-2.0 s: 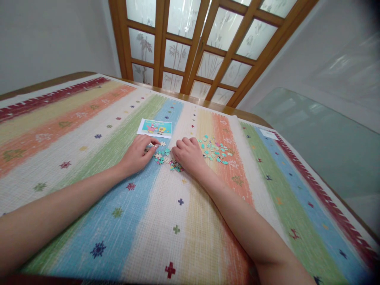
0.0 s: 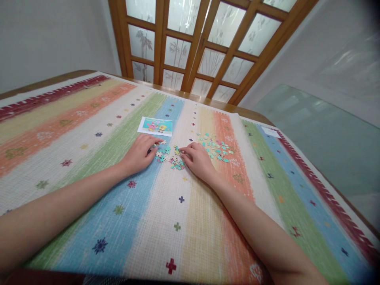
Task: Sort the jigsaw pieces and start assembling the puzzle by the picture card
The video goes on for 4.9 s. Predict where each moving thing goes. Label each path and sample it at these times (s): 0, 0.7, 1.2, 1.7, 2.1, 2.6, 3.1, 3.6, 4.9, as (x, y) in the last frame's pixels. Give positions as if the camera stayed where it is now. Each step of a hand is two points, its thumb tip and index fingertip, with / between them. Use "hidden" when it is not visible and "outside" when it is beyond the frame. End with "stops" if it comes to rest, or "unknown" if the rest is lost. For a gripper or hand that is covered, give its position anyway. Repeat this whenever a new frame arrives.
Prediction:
left hand: (158, 148)/(163, 143) (155, 154)/(164, 146) (154, 158)/(163, 150) (152, 157)/(161, 152) (157, 154)/(158, 153) (155, 146)/(155, 147) (155, 148)/(157, 146) (165, 179)/(168, 173) (163, 178)/(174, 174)
right hand: (183, 155)/(179, 152) (183, 155)/(179, 151) (184, 154)/(179, 150) (184, 155)/(179, 150) (172, 162)/(167, 158) (168, 155)/(168, 157) (176, 153)/(174, 156) (177, 160)/(172, 160) (188, 161)/(181, 161)

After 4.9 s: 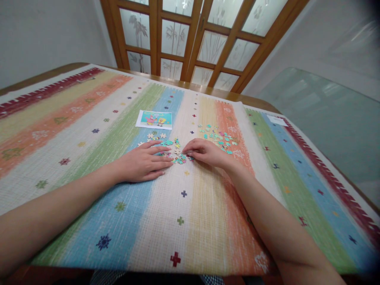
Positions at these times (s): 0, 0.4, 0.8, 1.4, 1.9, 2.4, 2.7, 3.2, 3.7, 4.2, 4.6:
left hand: (164, 173)/(175, 169) (155, 156)/(159, 156) (154, 151)/(157, 152) (151, 143)/(152, 146) (139, 131)/(143, 136) (146, 138)/(148, 136) (145, 142)/(150, 141) (146, 149)/(154, 148) (155, 151)/(155, 149) (150, 141)/(150, 143) (146, 143)/(153, 141)
right hand: (189, 154)/(182, 155) (186, 157)/(182, 156) (187, 153)/(183, 154) (185, 152)/(181, 148) (171, 158)/(168, 136) (176, 158)/(171, 139) (182, 154)/(175, 139) (182, 154)/(175, 141) (181, 152)/(175, 141) (182, 152)/(175, 141) (184, 150)/(178, 139)

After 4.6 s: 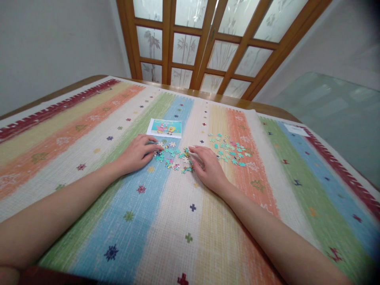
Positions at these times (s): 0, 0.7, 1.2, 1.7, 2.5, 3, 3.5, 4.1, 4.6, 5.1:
small turquoise jigsaw piece: hidden hidden hidden hidden (167, 157) (178, 166) (210, 146) (210, 146) hidden hidden
left hand: (155, 152)/(162, 150) (156, 155)/(151, 150) (153, 147)/(147, 151) (153, 147)/(146, 149) (166, 156)/(164, 167) (176, 168)/(173, 178) (168, 157)/(166, 167) (149, 138)/(152, 146) (149, 139)/(150, 138) (158, 155)/(159, 151)
right hand: (194, 160)/(187, 150) (194, 161)/(187, 151) (194, 160)/(187, 151) (194, 161)/(187, 151) (191, 160)/(186, 156) (180, 166)/(184, 173) (212, 144)/(212, 152) (215, 142)/(217, 151) (207, 148)/(211, 156) (206, 149)/(211, 157)

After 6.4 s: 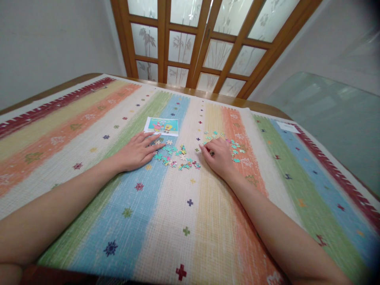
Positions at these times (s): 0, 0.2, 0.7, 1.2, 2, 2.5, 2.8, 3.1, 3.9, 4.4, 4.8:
left hand: (155, 154)/(165, 146) (155, 155)/(165, 147) (150, 146)/(155, 140) (151, 147)/(156, 141) (152, 147)/(157, 142) (152, 147)/(157, 142) (153, 147)/(157, 142) (153, 147)/(157, 143) (159, 148)/(163, 143) (175, 148)/(177, 145) (181, 166)/(184, 162)
right hand: (201, 147)/(206, 155) (200, 147)/(204, 155) (190, 155)/(186, 148) (189, 154)/(183, 150) (193, 152)/(189, 151) (183, 158)/(183, 159) (186, 154)/(186, 158) (198, 146)/(195, 147) (196, 151)/(191, 147) (197, 157)/(192, 154) (197, 159)/(194, 160)

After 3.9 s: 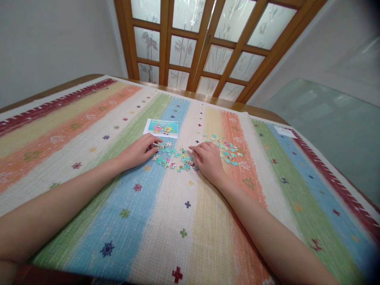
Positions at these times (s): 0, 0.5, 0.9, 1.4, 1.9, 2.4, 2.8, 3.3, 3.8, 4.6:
pile of multicolored jigsaw pieces: (173, 157) (173, 157) (173, 157) (173, 157) (173, 157) (184, 163) (185, 160) (180, 160) hidden hidden
left hand: (158, 149)/(162, 144) (174, 149)/(176, 146) (179, 168)/(183, 164) (165, 148)/(173, 145) (168, 148)/(175, 146) (183, 176)/(186, 153) (188, 167)/(194, 160) (179, 162)/(179, 157) (172, 157)/(178, 156) (150, 152)/(150, 151)
right hand: (195, 152)/(189, 149) (195, 158)/(191, 156) (196, 160)/(192, 162) (204, 168)/(197, 170) (201, 159)/(194, 157) (197, 168)/(191, 156) (206, 162)/(203, 153) (204, 162)/(200, 156) stops

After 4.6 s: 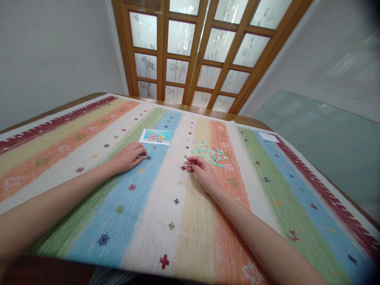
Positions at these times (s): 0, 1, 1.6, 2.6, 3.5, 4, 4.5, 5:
pile of turquoise jigsaw pieces: (210, 153) (210, 153) (204, 156) (190, 169) stops
small turquoise jigsaw piece: hidden hidden hidden hidden hidden (173, 148) (174, 154) (175, 160)
left hand: (145, 157)/(145, 157) (188, 141)/(189, 137) (204, 155)/(204, 147) (177, 169)/(180, 156) (182, 172)/(182, 169) (173, 147)/(173, 147) (175, 155)/(174, 153) (176, 161)/(175, 159)
right hand: (191, 166)/(188, 160) (220, 149)/(216, 143) (202, 153)/(202, 145) (201, 158)/(196, 151) (198, 160)/(192, 159) (174, 172)/(169, 162) (191, 166)/(187, 157) (198, 159)/(195, 155)

